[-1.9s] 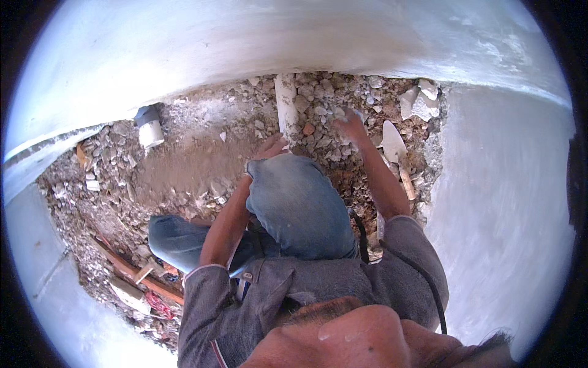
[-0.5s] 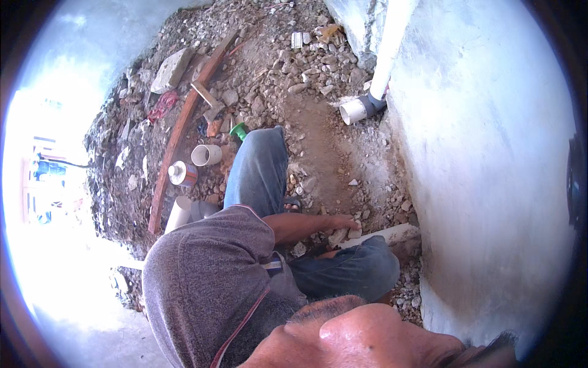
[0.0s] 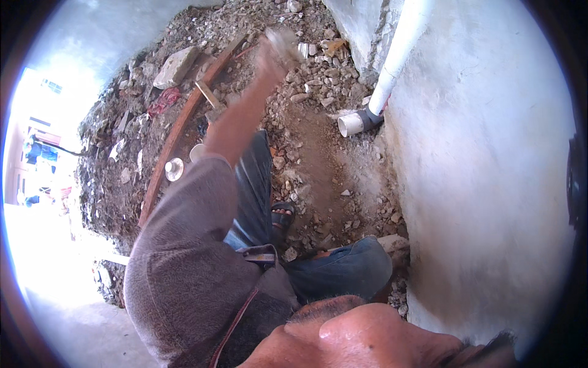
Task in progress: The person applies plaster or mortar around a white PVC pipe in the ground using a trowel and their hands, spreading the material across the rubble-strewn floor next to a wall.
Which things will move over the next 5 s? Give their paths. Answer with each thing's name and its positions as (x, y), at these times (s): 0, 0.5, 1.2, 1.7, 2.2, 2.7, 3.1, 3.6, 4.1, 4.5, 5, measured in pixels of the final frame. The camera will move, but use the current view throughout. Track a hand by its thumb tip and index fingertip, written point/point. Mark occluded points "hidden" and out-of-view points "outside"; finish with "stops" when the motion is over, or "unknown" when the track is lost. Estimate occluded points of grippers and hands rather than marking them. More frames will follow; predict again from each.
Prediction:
handful of dirt and rubble: hidden hidden hidden hidden hidden (332, 276) (339, 230) (346, 141) hidden hidden hidden
left hand: (271, 47)/(281, 54) (227, 118)/(232, 119) (336, 175)/(341, 168) (329, 266)/(344, 257) (338, 274)/(343, 259) (344, 274)/(344, 269) (355, 284)/(353, 284) (358, 132)/(353, 139) (347, 143)/(353, 131) (343, 216)/(362, 211) (338, 209)/(355, 208)
right hand: (386, 185)/(400, 167) (376, 197)/(381, 192) (360, 268)/(367, 265) (354, 261)/(365, 262) (345, 267)/(357, 264) (337, 275)/(341, 273) (347, 288)/(349, 289) (358, 126)/(346, 126) (381, 208)/(385, 202) (344, 283)/(355, 276) (340, 290)/(353, 287)

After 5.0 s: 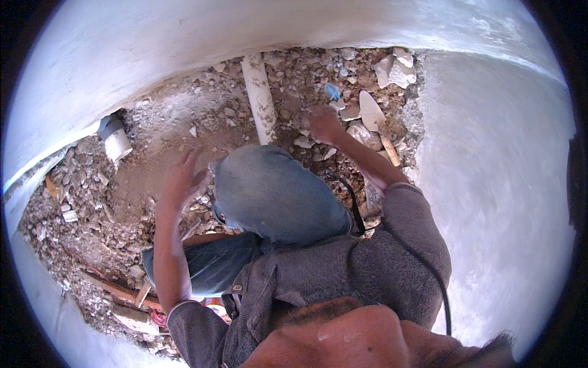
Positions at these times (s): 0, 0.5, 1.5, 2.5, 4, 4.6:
metal trowel with wooden handle: (375, 118) (369, 128) (340, 135) (334, 132) (337, 129) (346, 144)
left hand: (204, 169)/(200, 144) (196, 172)/(198, 145) (197, 169)/(198, 141) (198, 168)/(201, 142) (207, 167)/(202, 138) (243, 115)/(241, 89)
right hand: (314, 128)/(312, 112) (372, 143)/(371, 136) (351, 165)/(351, 151) (344, 131)/(349, 132) (350, 126)/(351, 124) (359, 141)/(361, 130)

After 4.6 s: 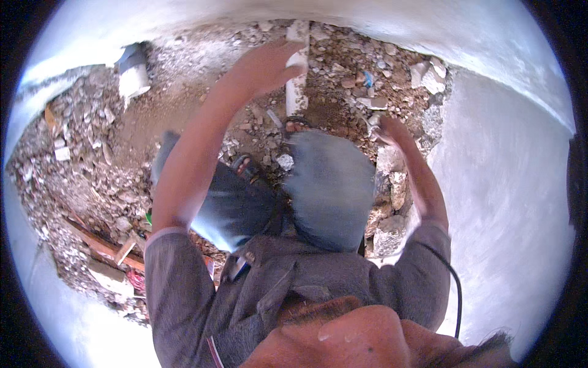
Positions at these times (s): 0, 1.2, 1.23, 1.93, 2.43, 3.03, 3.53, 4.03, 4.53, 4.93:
metal trowel with wooden handle: (372, 129) (330, 140) (334, 136) (358, 112) (356, 101) (360, 96) (354, 97) (364, 104) (372, 57) (363, 63)
left hand: (298, 71)/(300, 47) (310, 67)/(314, 46) (316, 67)/(318, 46) (309, 76)/(311, 54) (308, 76)/(310, 55) (302, 80)/(302, 60) (302, 81)/(303, 61) (300, 85)/(301, 66) (321, 81)/(307, 64) (295, 63)/(297, 48)
right hand: (380, 130)/(383, 121) (364, 143)/(364, 135) (362, 140)/(363, 134) (381, 123)/(385, 118) (381, 109)/(382, 105) (386, 103)/(385, 100) (380, 106)/(382, 104) (385, 111)/(391, 107) (383, 87)/(386, 81) (374, 94)/(373, 88)

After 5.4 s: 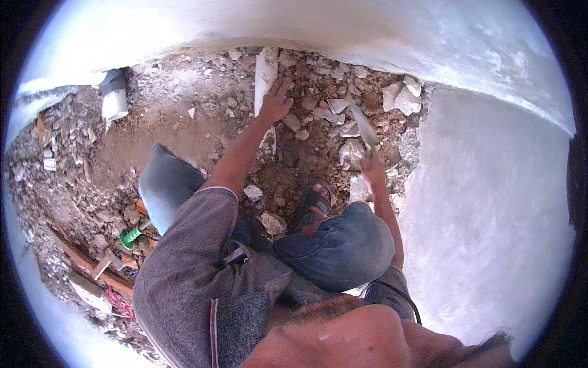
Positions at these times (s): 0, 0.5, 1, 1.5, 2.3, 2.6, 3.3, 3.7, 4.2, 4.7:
metal trowel with wooden handle: (364, 127) (372, 163) hidden hidden hidden hidden hidden hidden hidden hidden
handful of dirt and rubble: hidden hidden hidden (294, 119) (294, 112) (293, 120) (310, 129) (300, 109) (37, 272) hidden
left hand: (290, 101)/(286, 80) (301, 98)/(292, 82) (293, 99)/(284, 84) (280, 125)/(284, 126) (278, 116)/(290, 111) (276, 118)/(289, 111) (291, 116)/(306, 115) (310, 94)/(299, 82) (65, 314)/(63, 301) (189, 119)/(197, 115)
right hand: (361, 158)/(373, 148) (403, 186)/(412, 175) (329, 98)/(336, 83) (283, 100)/(287, 83) (281, 98)/(290, 82) (273, 93)/(284, 77) (300, 112)/(309, 101) (296, 91)/(280, 99) (30, 227)/(37, 199) (314, 97)/(319, 94)

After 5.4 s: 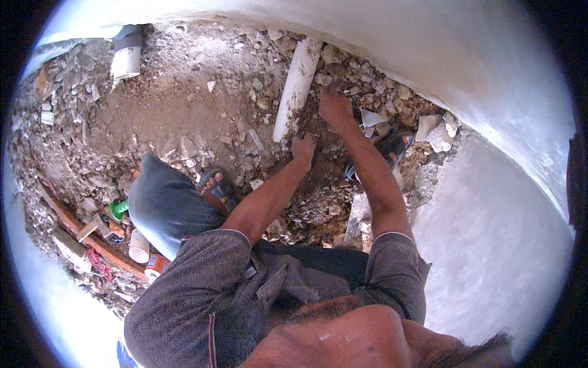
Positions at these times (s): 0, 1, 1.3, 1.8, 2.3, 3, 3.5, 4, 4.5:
left hand: (310, 145)/(306, 141) (314, 135)/(307, 135) (311, 136)/(304, 136) (306, 136)/(307, 136) (299, 134)/(309, 135) (302, 134)/(311, 132) (303, 132)/(313, 128) (303, 127)/(314, 128) (309, 117)/(316, 123)
right hand: (327, 101)/(325, 85) (324, 101)/(320, 85) (321, 103)/(320, 89) (308, 128)/(310, 111) (308, 114)/(313, 109) (309, 104)/(320, 97) (313, 102)/(322, 97) (314, 101)/(321, 100) (310, 103)/(318, 101)

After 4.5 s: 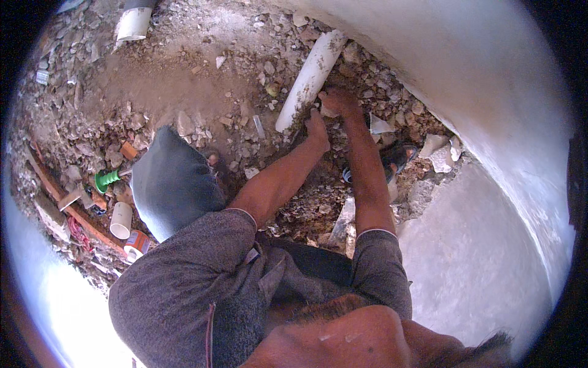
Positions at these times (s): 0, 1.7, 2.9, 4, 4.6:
metal trowel with wooden handle: hidden hidden (387, 186) (316, 168) (325, 150)
left hand: (315, 111)/(321, 117) (171, 102)/(181, 97) (289, 47)/(293, 39) (277, 153)/(290, 125) (283, 148)/(293, 124)
right hand: (320, 97)/(328, 96) (347, 122)/(349, 114) (344, 244)/(357, 241) (319, 171)/(319, 164) (314, 168)/(313, 166)

